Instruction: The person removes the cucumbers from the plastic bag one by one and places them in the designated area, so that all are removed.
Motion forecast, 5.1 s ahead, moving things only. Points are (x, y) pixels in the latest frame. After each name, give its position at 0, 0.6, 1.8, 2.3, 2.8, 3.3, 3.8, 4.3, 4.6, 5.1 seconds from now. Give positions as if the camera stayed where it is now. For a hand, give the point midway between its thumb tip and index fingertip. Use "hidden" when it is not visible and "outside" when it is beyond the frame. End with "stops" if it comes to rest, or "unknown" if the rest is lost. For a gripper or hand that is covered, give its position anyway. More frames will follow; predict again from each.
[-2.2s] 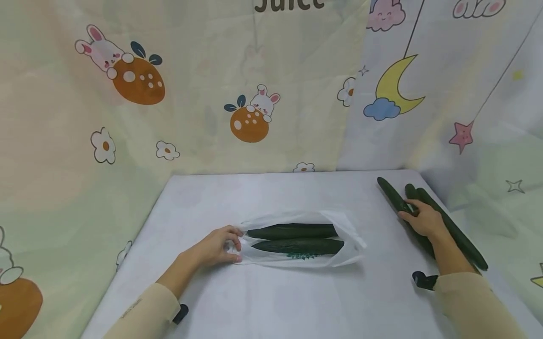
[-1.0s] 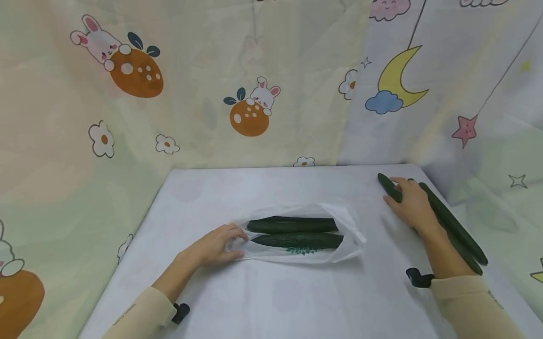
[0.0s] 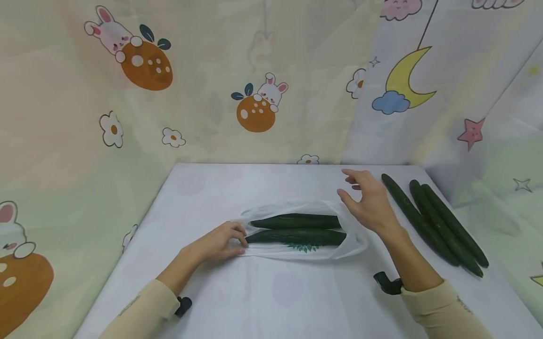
thick dark green cucumber: (297, 236) (297, 236) (297, 236) (297, 236) (294, 241) (294, 249) (294, 249) (294, 242) (294, 238) (292, 221)
right hand: (344, 183) (312, 196) (272, 224) (280, 233) (291, 244) (298, 252) (299, 253) (304, 244) (305, 240) (300, 225)

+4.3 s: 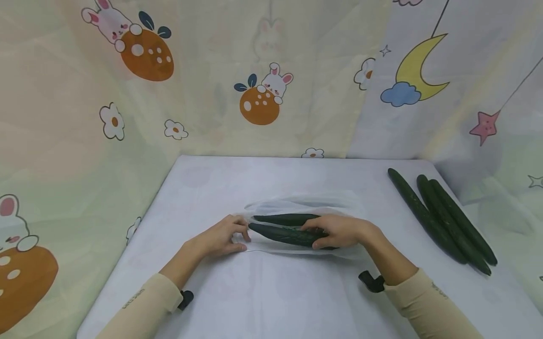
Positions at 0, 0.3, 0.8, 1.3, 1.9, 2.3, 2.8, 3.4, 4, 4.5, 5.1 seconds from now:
thick dark green cucumber: (298, 238) (298, 235) (296, 218) (298, 205) (323, 185) (359, 184) (387, 195) (403, 210) (405, 217) stops
left hand: (248, 248) (249, 248) (249, 247) (248, 247) (249, 247) (249, 248) (249, 247) (249, 247) (248, 247) (249, 243) (253, 228)
right hand: (308, 241) (310, 237) (305, 222) (301, 209) (322, 185) (357, 178) (385, 182) (402, 198) (404, 205) (402, 204) (385, 191)

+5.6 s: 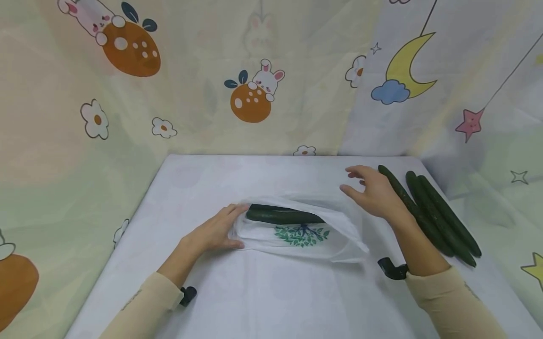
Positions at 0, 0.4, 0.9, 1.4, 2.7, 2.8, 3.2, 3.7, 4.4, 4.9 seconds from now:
curved dark green cucumber: (292, 217) (292, 217) (292, 217) (291, 219) (292, 218) (292, 218) (292, 225) (292, 229) (292, 236) (293, 231)
left hand: (248, 227) (247, 227) (247, 227) (248, 227) (246, 242) (245, 244) stops
right hand: (349, 180) (328, 184) (293, 207) (271, 225) (298, 223) (299, 224) (300, 224) (301, 231) (291, 240) (295, 233)

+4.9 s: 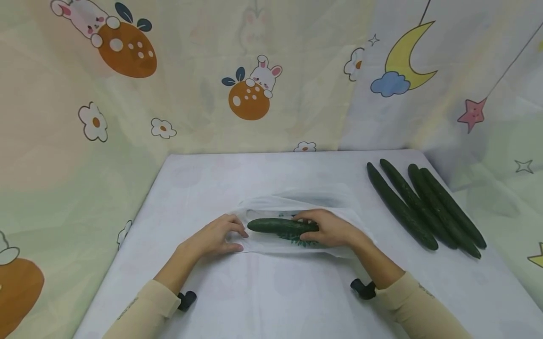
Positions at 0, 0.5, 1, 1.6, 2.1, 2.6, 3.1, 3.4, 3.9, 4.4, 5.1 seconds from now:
curved dark green cucumber: (295, 228) (293, 221) (292, 218) (295, 197) (309, 173) (349, 164) (366, 179) (373, 186) (380, 202) (376, 204) (371, 206)
right hand: (297, 230) (295, 225) (292, 221) (292, 199) (305, 172) (344, 161) (363, 171) (373, 177) (379, 192) (375, 198) (370, 193)

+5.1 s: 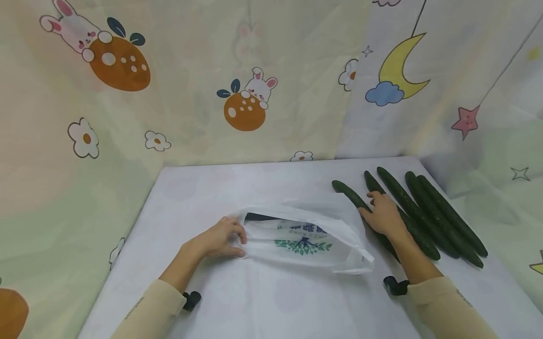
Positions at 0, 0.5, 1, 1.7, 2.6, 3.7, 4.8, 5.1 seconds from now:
dark green cucumber with stem: (275, 218) (275, 218) (275, 218) (275, 218) (275, 218) (286, 213) stops
left hand: (245, 252) (245, 251) (251, 242) (248, 248) stops
right hand: (368, 202) (363, 192) (335, 187) (287, 196) (258, 231) (283, 216) (293, 213) (290, 217)

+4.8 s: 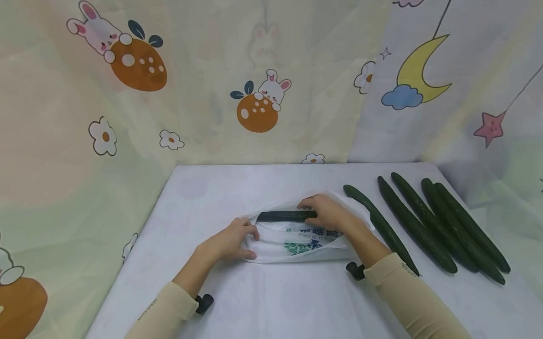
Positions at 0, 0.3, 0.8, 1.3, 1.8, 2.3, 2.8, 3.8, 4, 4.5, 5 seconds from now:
dark green cucumber with stem: (300, 217) (299, 216) (299, 216) (302, 216) (301, 219) (295, 219) (286, 216) (315, 193) (329, 193) (364, 197) (396, 204)
right hand: (303, 216) (299, 220) (289, 219) (291, 219) (299, 223) (296, 223) (288, 220) (314, 192) (327, 191) (361, 189) (394, 194)

